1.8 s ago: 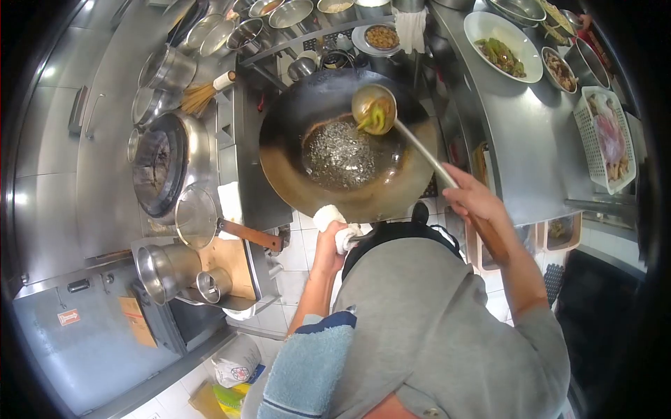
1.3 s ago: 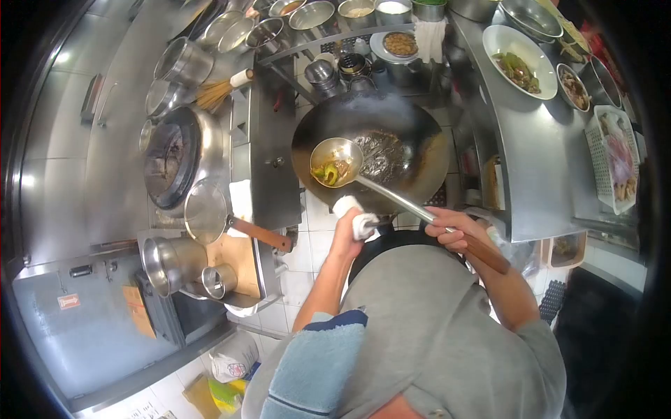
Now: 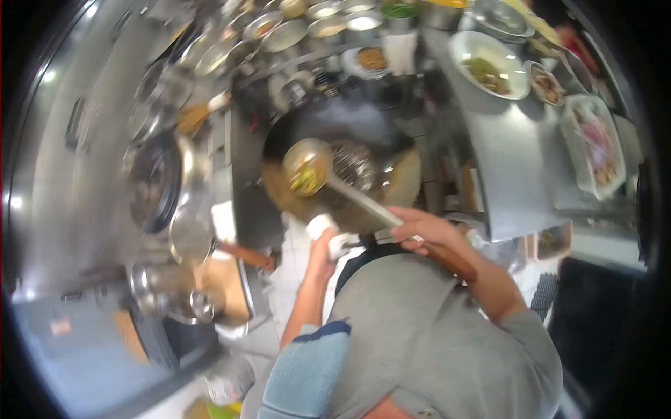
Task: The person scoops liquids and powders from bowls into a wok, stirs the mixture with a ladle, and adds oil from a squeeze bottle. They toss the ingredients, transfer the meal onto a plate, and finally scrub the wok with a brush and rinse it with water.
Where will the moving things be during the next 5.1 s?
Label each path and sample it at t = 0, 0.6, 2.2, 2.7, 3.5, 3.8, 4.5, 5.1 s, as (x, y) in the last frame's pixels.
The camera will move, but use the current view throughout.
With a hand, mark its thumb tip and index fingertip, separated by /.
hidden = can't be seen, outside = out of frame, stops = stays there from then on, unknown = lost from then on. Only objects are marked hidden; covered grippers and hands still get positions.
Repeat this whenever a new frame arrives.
large black wok: (342, 163) (338, 165) hidden (152, 181) stops
long steel ladle with wooden handle: (372, 206) (414, 209) hidden (519, 119) (499, 118) (504, 116) (510, 122) (429, 48)
white cloth: (328, 234) (324, 243) hidden hidden (309, 103) (312, 111) (335, 108) (317, 112)
portion of stir-fried green peppers and meat: (306, 176) (346, 171) hidden (502, 80) (487, 78) stops
right hand: (399, 235)/(382, 216) (425, 239)/(412, 217) unknown

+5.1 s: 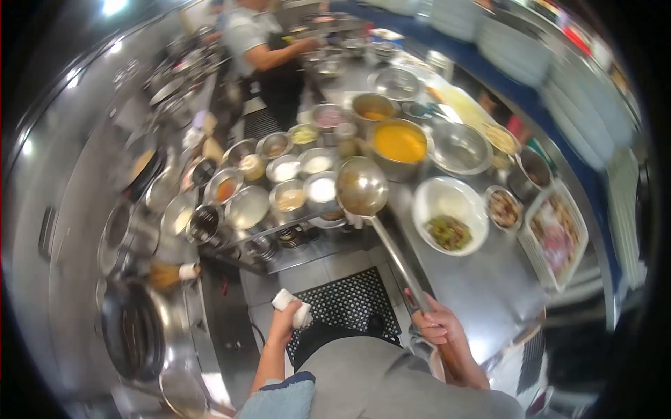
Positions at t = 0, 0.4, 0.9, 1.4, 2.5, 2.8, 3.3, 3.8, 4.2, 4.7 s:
long steel ladle with wooden handle: (401, 262) (210, 274) (98, 280) (112, 274) (96, 267) (108, 279) (106, 255) (95, 255) (100, 280) (118, 334)
white cloth: (292, 307) (218, 338) (196, 387) (254, 381) (171, 364) (134, 329) (150, 341) (184, 374) (142, 360) hidden
left hand: (299, 303)/(299, 302) (217, 332)/(220, 330) (194, 381)/(193, 380) (246, 375)/(256, 376) (176, 355)/(167, 359) (142, 329)/(126, 334) (154, 332)/(143, 341) (181, 386)/(178, 373) (138, 368)/(132, 347) (122, 327)/(129, 321)
right hand: (429, 315)/(412, 292) (241, 291)/(224, 282) (109, 290)/(107, 288) (104, 282)/(106, 283) (89, 258)/(93, 257) (113, 266)/(114, 272) (118, 265)/(114, 260) (90, 245)/(92, 245) (96, 265)/(96, 273) (154, 280)/(162, 274)

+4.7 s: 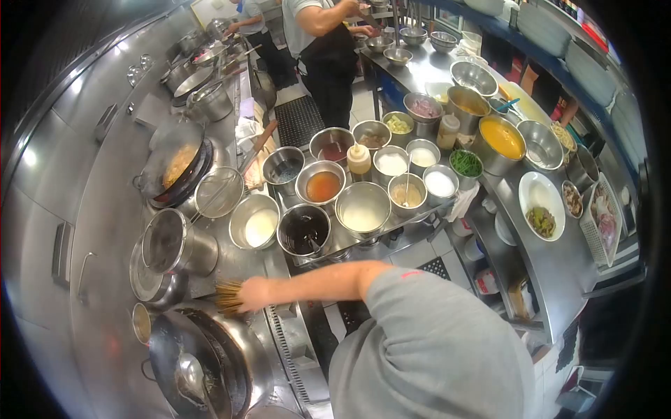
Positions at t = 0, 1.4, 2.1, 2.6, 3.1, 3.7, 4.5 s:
long steel ladle with wooden handle: (206, 396) outside outside outside outside outside outside
bamboo wok brush: (236, 297) (184, 377) (175, 371) (177, 372) (160, 351) (149, 355) (169, 357)
left hand: (212, 387)/(214, 373) outside outside outside outside outside outside
right hand: (243, 313)/(250, 303) (187, 368)/(173, 374) (183, 370)/(172, 374) (185, 368)/(176, 373) (171, 350)/(162, 353) (176, 347)/(148, 340) (182, 339)/(159, 335)

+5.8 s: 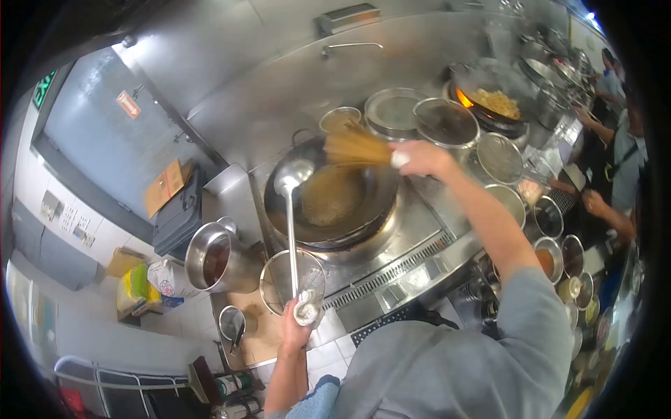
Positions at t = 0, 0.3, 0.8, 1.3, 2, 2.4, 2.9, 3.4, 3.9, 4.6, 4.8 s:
large black wok: (331, 190) (331, 190) (331, 190) (331, 190) (331, 190) (331, 190) (331, 190) (331, 190) (331, 187) (305, 192) (299, 191)
long steel ladle with wooden handle: (292, 249) (290, 244) (287, 243) (209, 261) (201, 279) (202, 281) stops
white cloth: (307, 308) (302, 304) (310, 300) (235, 317) (212, 302) (215, 302) (284, 347) (322, 306) (352, 238) (311, 253) (316, 257)
bamboo wok brush: (365, 150) (334, 97) (357, 157) (338, 187) (317, 194) (316, 194) (340, 193) (366, 187) (319, 199) (413, 233) (426, 240)
left hand: (315, 314)/(304, 296) (293, 308)/(292, 292) (319, 304)/(300, 287) (246, 322)/(224, 306) (223, 306)/(213, 299) (219, 307)/(204, 299) (273, 354)/(283, 326) (310, 297)/(322, 287) (349, 228)/(353, 225) (317, 251)/(312, 244) (321, 254)/(314, 247)
right hand: (404, 174)/(390, 144) (384, 147)/(371, 104) (397, 174)/(381, 143) (377, 176)/(354, 163) (346, 206)/(339, 187) (345, 205)/(338, 185) (368, 192)/(355, 179) (400, 179)/(381, 172) (344, 217)/(335, 203) (427, 263)/(424, 255) (440, 273)/(438, 261)

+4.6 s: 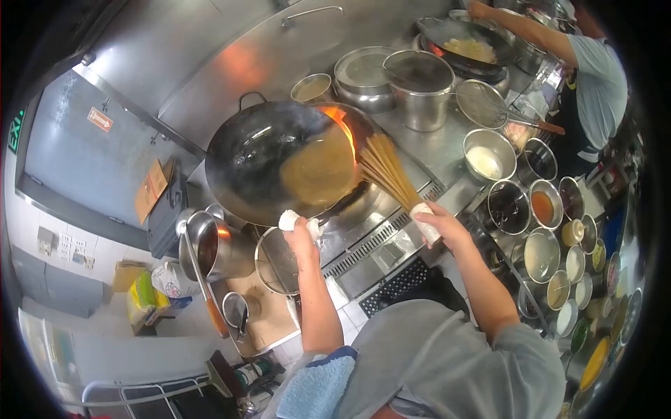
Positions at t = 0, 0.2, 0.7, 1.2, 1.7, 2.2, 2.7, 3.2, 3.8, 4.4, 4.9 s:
large black wok: (284, 163) (278, 164) (298, 163) (300, 160) (301, 159) (300, 161) (299, 159) (302, 159) (282, 167) (276, 169) (272, 168)
white cloth: (298, 223) (303, 227) (323, 215) (332, 198) (335, 195) (337, 198) (329, 204) (329, 202) (296, 225) (314, 240) (332, 247)
bamboo wok brush: (398, 185) (413, 192) (407, 142) (321, 161) (327, 140) (298, 135) (311, 181) (282, 156) (367, 173) (419, 179) (325, 99)
left hand: (303, 219)/(297, 214) (308, 223)/(300, 217) (322, 207)/(325, 205) (332, 192)/(331, 194) (334, 193)/(331, 194) (337, 194)/(332, 194) (334, 196)/(332, 197) (331, 192)/(333, 189) (303, 221)/(301, 216) (319, 235)/(313, 229) (336, 244)/(315, 243)
right hand: (417, 215)/(414, 207) (433, 224)/(430, 212) (432, 200)/(431, 169) (361, 151)/(340, 136) (352, 127)/(335, 120) (325, 139)/(314, 125) (351, 173)/(330, 164) (307, 173)/(299, 157) (395, 214)/(405, 177) (441, 225)/(446, 194) (377, 145)/(366, 101)

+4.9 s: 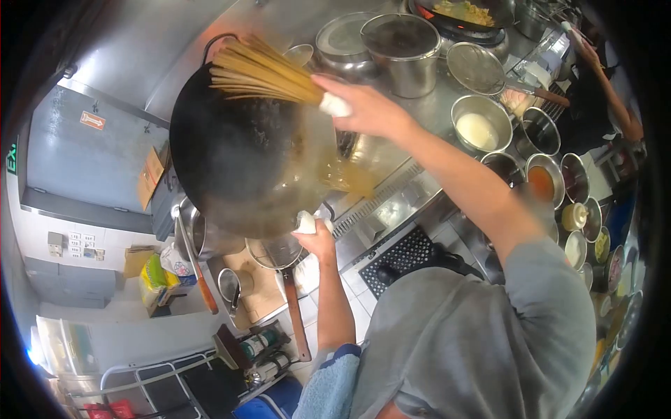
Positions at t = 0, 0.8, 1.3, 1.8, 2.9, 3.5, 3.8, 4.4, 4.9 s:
large black wok: (252, 147) (262, 135) (253, 136) (263, 139) (287, 131) stops
long steel ladle with wooden handle: (191, 255) (191, 255) (191, 255) (191, 255) (191, 255) (194, 251) (206, 239) (207, 233) (263, 137)
white cloth: (310, 223) (305, 222) (296, 219) (296, 213) (329, 277) (269, 328) (280, 318) (283, 312) (322, 281)
bamboo wok brush: (278, 80) (293, 101) (341, 148) (404, 141) (404, 152) stops
left hand: (314, 220)/(294, 219) (314, 219)/(292, 217) (306, 217)/(284, 214) (301, 209)/(285, 204) (330, 275)/(317, 267) (270, 326)/(270, 314) (279, 314)/(280, 301) (283, 308)/(278, 293) (331, 280)/(321, 264)
right hand: (336, 120)/(319, 76) (354, 129)/(324, 108) (382, 142)/(346, 138) (439, 164)/(420, 137) (223, 270)/(222, 257) (197, 276)/(196, 265) (209, 262)/(210, 256) (207, 249)/(207, 247) (263, 152)/(262, 153)

